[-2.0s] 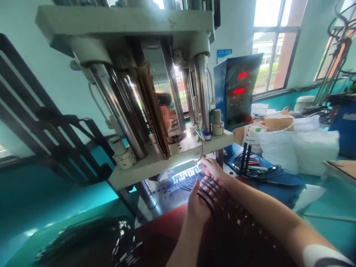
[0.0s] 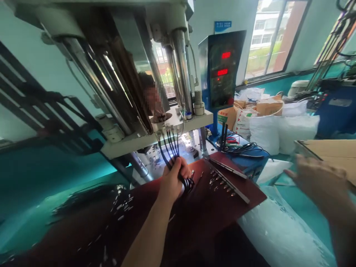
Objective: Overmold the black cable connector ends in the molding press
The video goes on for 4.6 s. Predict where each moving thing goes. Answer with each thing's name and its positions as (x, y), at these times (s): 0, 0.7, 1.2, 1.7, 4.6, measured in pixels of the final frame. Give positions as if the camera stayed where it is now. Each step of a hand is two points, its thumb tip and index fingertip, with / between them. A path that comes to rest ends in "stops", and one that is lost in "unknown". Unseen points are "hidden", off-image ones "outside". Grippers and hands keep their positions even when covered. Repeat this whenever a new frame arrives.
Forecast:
black cable bundle: (174, 157) (27, 182) hidden hidden hidden
black cable bundle: (216, 188) (216, 188) (216, 188) (214, 189) (173, 164)
left hand: (184, 158)/(185, 168) (18, 169)/(45, 176) unknown
right hand: (280, 163)/(285, 162) (193, 196)/(191, 201) (193, 204)/(186, 193) (243, 198)/(235, 194) (180, 149)/(178, 150)

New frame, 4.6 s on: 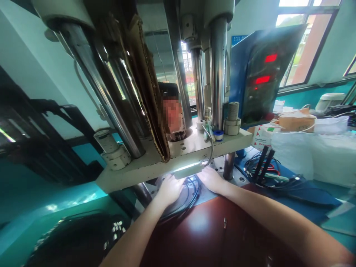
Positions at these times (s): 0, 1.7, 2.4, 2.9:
left hand: (184, 185)/(188, 176) (188, 175)/(188, 172) (198, 176)/(197, 172) (183, 182)/(181, 172)

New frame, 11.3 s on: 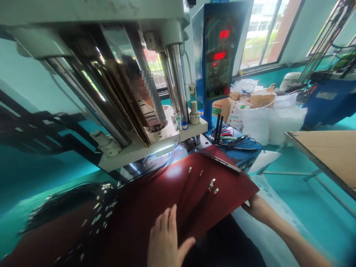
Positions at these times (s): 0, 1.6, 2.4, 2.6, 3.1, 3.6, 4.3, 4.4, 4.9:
slotted metal fixture bar: (221, 161) (221, 161) (222, 169) (225, 169) (224, 166) (220, 167) (217, 168) stops
black cable bundle: (208, 194) (214, 183) (212, 181) (212, 180) (217, 183) (216, 183) (215, 182) (215, 182) (212, 179)
left hand: (184, 229)/(176, 206) (225, 183)/(224, 186) unknown
right hand: (244, 204)/(239, 196) (218, 175)/(205, 165) (231, 180)/(226, 178) (229, 178)/(223, 174) (232, 175)/(223, 171) (229, 177)/(220, 172) (225, 178)/(217, 174) (225, 177)/(217, 174) (226, 179)/(218, 170)

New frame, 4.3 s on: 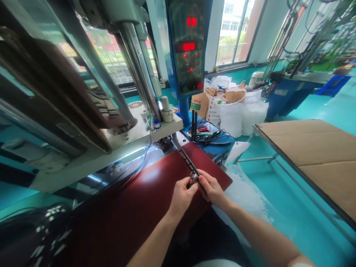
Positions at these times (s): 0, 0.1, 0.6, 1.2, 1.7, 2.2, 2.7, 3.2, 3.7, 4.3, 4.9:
black cable bundle: (192, 179) (192, 180) (189, 177) (183, 176) (187, 177) (185, 176) (186, 177) (186, 182) stops
left hand: (198, 182)/(195, 190) (197, 181)/(193, 189) (198, 178)/(191, 186) (185, 172)/(184, 175) (191, 175)/(191, 183) (191, 174)/(187, 181) (191, 175)/(189, 181) (185, 171)/(186, 178) (190, 174)/(185, 182) (179, 170)/(180, 176) (178, 170)/(179, 176)

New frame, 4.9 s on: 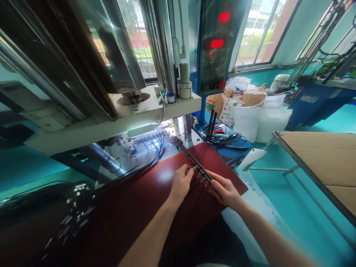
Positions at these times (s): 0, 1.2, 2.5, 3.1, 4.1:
black cable bundle: (199, 182) (196, 185) stops
single black cable: hidden (162, 173) (177, 168) (163, 167) (180, 178)
left hand: (193, 168)/(193, 174) (169, 172)/(166, 175) (185, 173)/(185, 176) (169, 169)/(167, 173) (184, 175)/(184, 180)

